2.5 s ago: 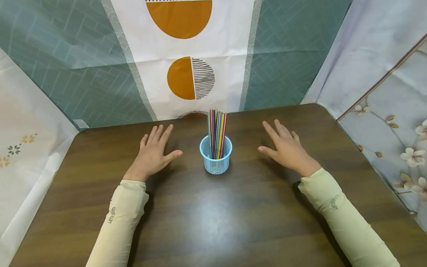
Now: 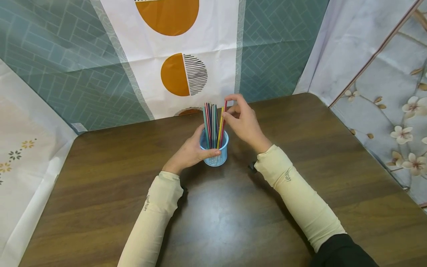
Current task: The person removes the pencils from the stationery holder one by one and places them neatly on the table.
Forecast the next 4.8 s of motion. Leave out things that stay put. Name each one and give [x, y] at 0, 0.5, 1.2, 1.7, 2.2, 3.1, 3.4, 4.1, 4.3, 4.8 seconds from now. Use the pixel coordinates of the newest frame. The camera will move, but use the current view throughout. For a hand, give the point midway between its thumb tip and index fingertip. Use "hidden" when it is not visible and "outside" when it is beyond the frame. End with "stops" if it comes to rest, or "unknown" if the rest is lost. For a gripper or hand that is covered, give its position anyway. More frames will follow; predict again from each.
red pencil: [223, 125] [228, 122] [234, 117] [237, 113] [245, 109] [245, 114] [236, 129] [243, 148] [242, 149] [245, 152]
right hand: [222, 107] [231, 100] [236, 94] [243, 89] [257, 83] [254, 90] [237, 105] [236, 124] [236, 127] [238, 132]

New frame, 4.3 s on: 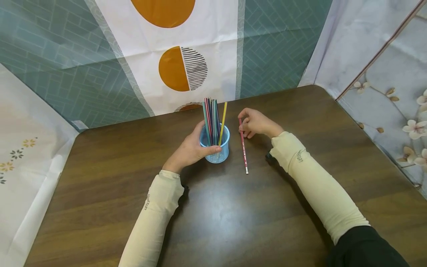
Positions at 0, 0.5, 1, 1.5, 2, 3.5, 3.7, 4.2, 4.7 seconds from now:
yellow pencil: [223, 124] [223, 124] [223, 124] [223, 124] [221, 125] [227, 111] [231, 106] [244, 102] [252, 108]
right hand: [237, 122] [239, 128] [242, 130] [233, 108] [220, 105] [227, 85] [234, 77] [250, 69] [255, 75]

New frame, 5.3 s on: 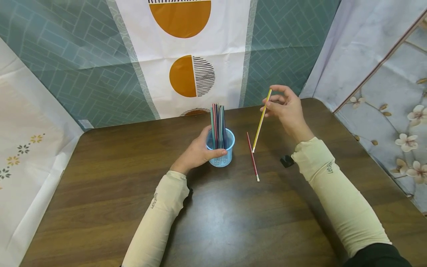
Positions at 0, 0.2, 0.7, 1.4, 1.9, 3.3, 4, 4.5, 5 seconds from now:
yellow pencil: [262, 119] [263, 124] [265, 138] [263, 150] stops
right hand: [266, 96] [264, 100] [262, 114] [257, 131] [257, 132] [255, 132] [255, 132] [251, 124] [242, 113]

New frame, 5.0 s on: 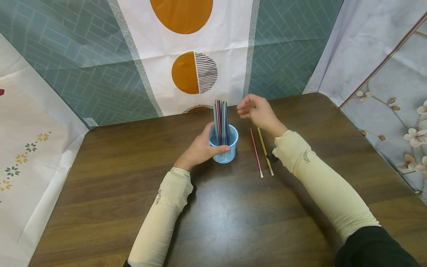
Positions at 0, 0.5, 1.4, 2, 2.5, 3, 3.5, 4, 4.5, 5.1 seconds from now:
dark blue and white pencil: hidden [227, 124] [235, 119] [238, 114] [240, 109] [250, 105] [254, 109] [262, 113] [269, 118] [277, 130]
right hand: [244, 110] [224, 106] [234, 98] [237, 92] [242, 84] [250, 77] [253, 81] [260, 85] [265, 90] [271, 105]

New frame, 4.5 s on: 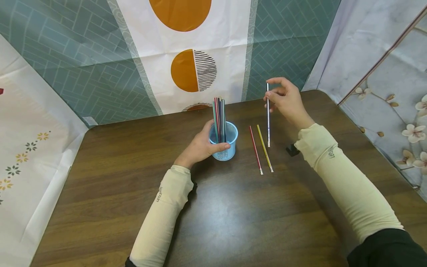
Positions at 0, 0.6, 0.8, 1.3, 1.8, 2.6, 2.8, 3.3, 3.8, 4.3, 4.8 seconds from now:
dark blue and white pencil: [268, 115] [276, 127] [276, 132] [277, 140] [277, 145] [280, 146] [279, 145] [279, 145] [278, 147] [276, 147] [275, 146]
right hand: [264, 88] [270, 103] [270, 109] [269, 120] [269, 125] [271, 126] [271, 126] [271, 125] [269, 126] [267, 126] [261, 114]

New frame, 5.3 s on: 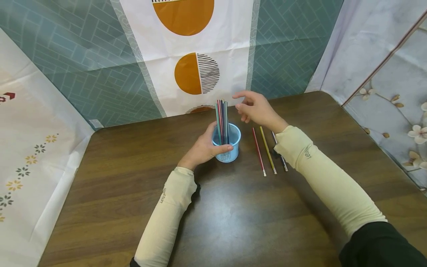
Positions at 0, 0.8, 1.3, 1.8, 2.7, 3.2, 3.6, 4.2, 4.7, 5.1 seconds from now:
teal pencil: hidden [229, 125] [232, 118] [237, 115] [248, 110] [252, 106] [256, 103] [270, 107] [276, 113] [281, 116]
right hand: [233, 103] [228, 107] [237, 95] [246, 90] [260, 81] [265, 75] [270, 73] [275, 75] [280, 81] [283, 84]

